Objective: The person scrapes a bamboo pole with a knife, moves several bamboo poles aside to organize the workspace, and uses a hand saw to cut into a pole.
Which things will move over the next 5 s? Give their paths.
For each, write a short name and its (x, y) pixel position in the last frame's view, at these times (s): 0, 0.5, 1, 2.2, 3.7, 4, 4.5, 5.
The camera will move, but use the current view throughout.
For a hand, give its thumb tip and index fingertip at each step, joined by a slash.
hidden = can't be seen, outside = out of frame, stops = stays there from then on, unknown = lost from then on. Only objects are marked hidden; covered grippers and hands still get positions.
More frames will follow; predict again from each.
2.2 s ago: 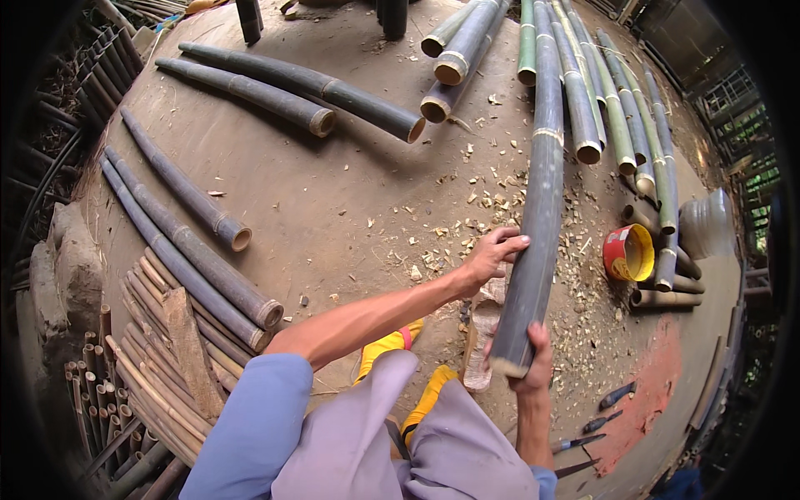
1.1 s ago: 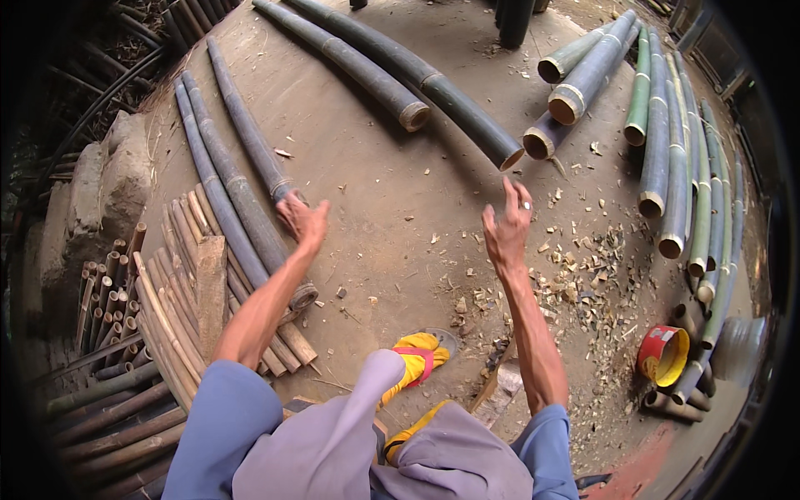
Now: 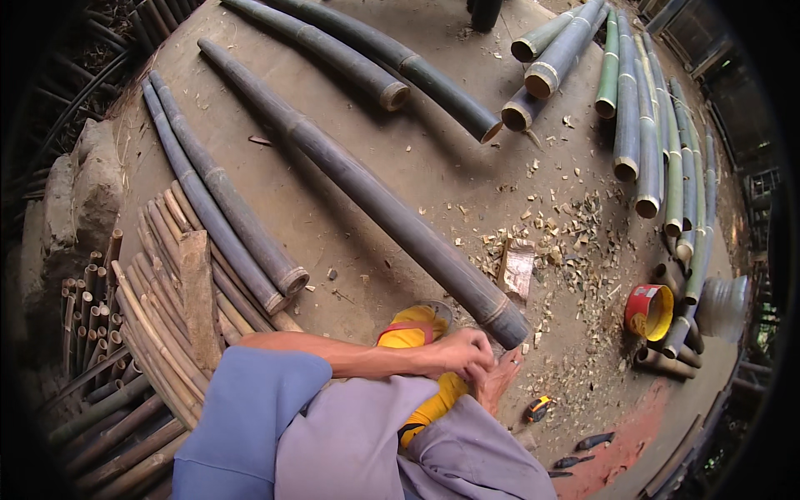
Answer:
dark gray bamboo pole: (344, 172) (375, 172) (463, 231) (403, 202) (505, 250) (498, 249) (504, 245) (508, 249)
notched wooden block: (514, 285) (506, 308) (505, 321) (489, 337) stops
long machete knife: (554, 475) (554, 475) (554, 475) hidden (542, 326) (532, 323) (516, 330) (528, 321)
left hand: (496, 363)/(493, 346) (463, 285)/(481, 269) (438, 292)/(472, 276) (441, 294)/(465, 277) (423, 284)/(449, 264) (418, 284)/(448, 263) (424, 284)/(454, 263) (424, 281)/(453, 265)
right hand: (477, 349)/(522, 335) (471, 356)/(512, 346) (450, 361)/(486, 363) (549, 448)/(566, 451) (516, 380)/(532, 374) (511, 379)/(527, 371) (509, 376)/(522, 369) (513, 373)/(525, 364)

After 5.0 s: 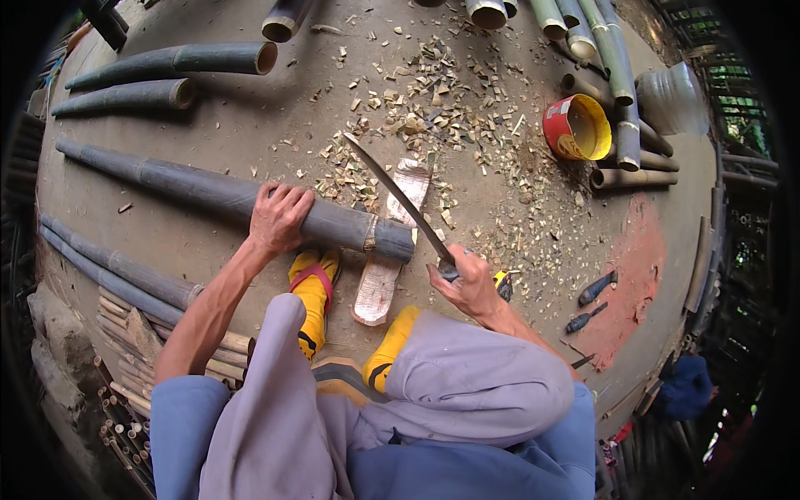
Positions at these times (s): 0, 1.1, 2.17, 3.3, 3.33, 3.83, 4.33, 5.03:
long machete knife: (410, 209) (403, 215) (414, 201) (414, 221) (414, 220) (417, 220) (419, 224) (420, 212)
left hand: (299, 227)/(310, 197) (302, 214)/(310, 195) (307, 238)/(322, 204) (311, 222)/(325, 198) (311, 222)/(324, 198) (316, 216)/(323, 198) (316, 229)/(326, 198) (312, 241)/(326, 202)

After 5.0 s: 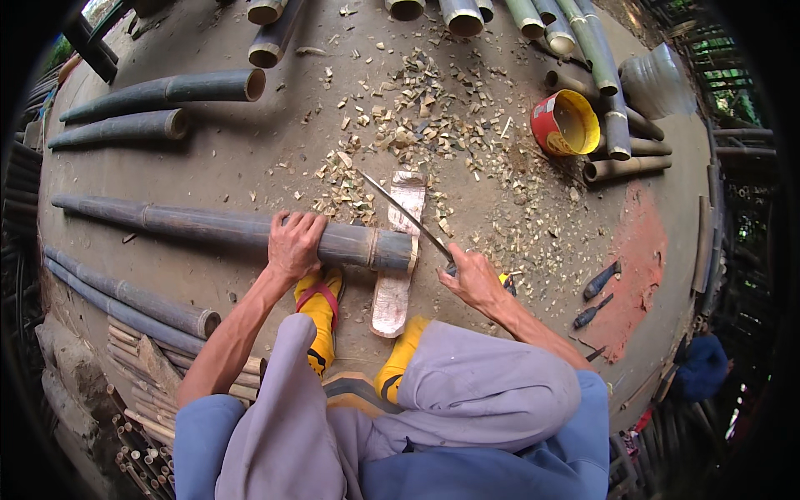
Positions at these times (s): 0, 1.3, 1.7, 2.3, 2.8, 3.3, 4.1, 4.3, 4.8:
dark gray bamboo pole: (212, 226) (213, 228) (215, 231) (216, 231) (212, 235) (215, 237) stops
long machete knife: (414, 221) (416, 230) (414, 228) (420, 226) (417, 206) (417, 222) (399, 219) (411, 228) (418, 237)
left hand: (313, 258)/(322, 219) (316, 251)/(321, 222) (310, 254)/(316, 218) (312, 242)/(315, 215) (305, 263)/(312, 221) (309, 251)/(311, 221) (304, 262)/(309, 230) stops

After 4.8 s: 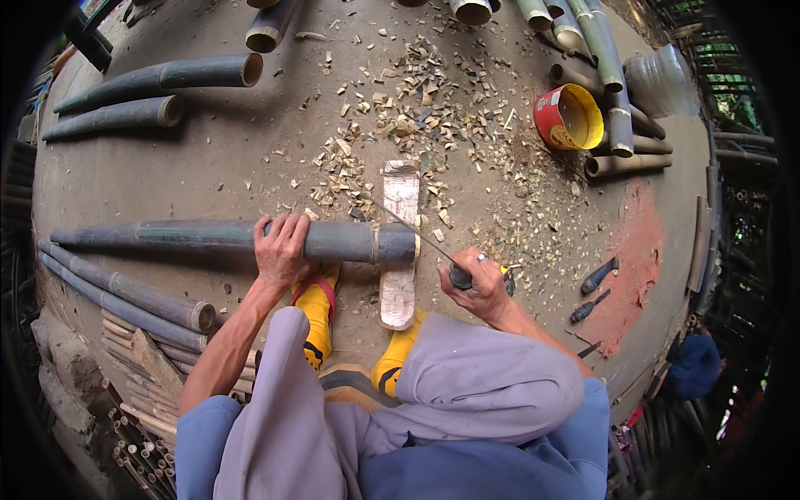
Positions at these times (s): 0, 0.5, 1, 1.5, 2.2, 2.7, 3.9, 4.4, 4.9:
dark gray bamboo pole: (210, 236) (212, 241) (209, 240) (211, 244) (194, 254) (212, 263) hidden hidden hidden
long machete knife: (419, 232) (416, 223) (421, 229) (411, 227) (413, 197) (417, 202) (423, 211) stops
left hand: (300, 250)/(305, 219) (302, 247)/(304, 219) (306, 248)/(299, 221) (302, 256)/(305, 223) (306, 276)/(309, 242) (203, 251)/(165, 242) unknown
right hand: (442, 270)/(452, 251) (446, 260)/(454, 243) (442, 269)/(449, 248) (445, 269)/(453, 255) (458, 241)/(463, 193) (495, 308)/(493, 256) (582, 173)/(617, 122) (622, 233)/(635, 205) (731, 303)/(742, 246)

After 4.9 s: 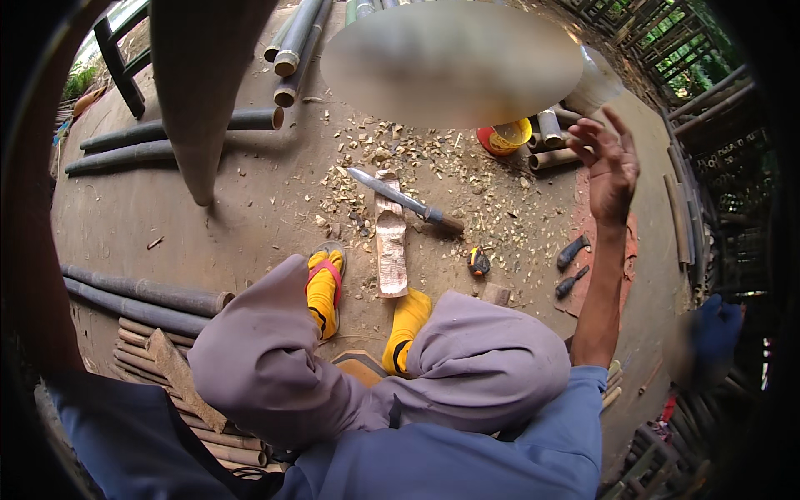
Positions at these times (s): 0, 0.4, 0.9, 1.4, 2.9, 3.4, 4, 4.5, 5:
dark gray bamboo pole: (206, 56) (399, 229) (282, 261) (310, 234) (258, 210) (255, 212) (261, 213) stops
long machete knife: (406, 203) (406, 203) (406, 203) (406, 203) (404, 222) (395, 198) (402, 220) (392, 198) (404, 224)
left hand: (370, 12)/outside (347, 249)/(379, 202) (246, 261)/(266, 238) (346, 253)/(368, 226) (321, 248)/(326, 222) (320, 247)/(326, 222) (320, 245)/(329, 218) (320, 247)/(330, 219) (324, 240)/(332, 215)
right hand: (611, 140)/(604, 111) (680, 275)/(661, 239) (556, 321)/(547, 319) (418, 292)/(412, 285) (432, 271)/(437, 258) (421, 260)/(430, 244) (426, 268)/(433, 255) (420, 261)/(429, 248) (426, 266)/(434, 252)

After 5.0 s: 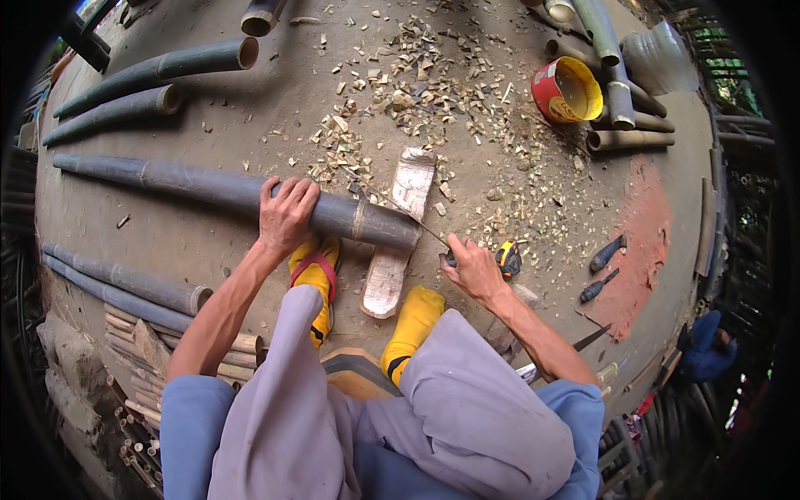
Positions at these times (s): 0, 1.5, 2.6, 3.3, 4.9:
dark gray bamboo pole: (219, 189) (219, 191) (216, 199) (218, 195) (220, 209)
long machete knife: (415, 220) (414, 214) (415, 207) (415, 209) (409, 183)
left hand: (306, 218)/(314, 188) (308, 231)/(321, 192) (315, 221)/(326, 196) (317, 216)/(325, 195) (318, 230)/(330, 200)

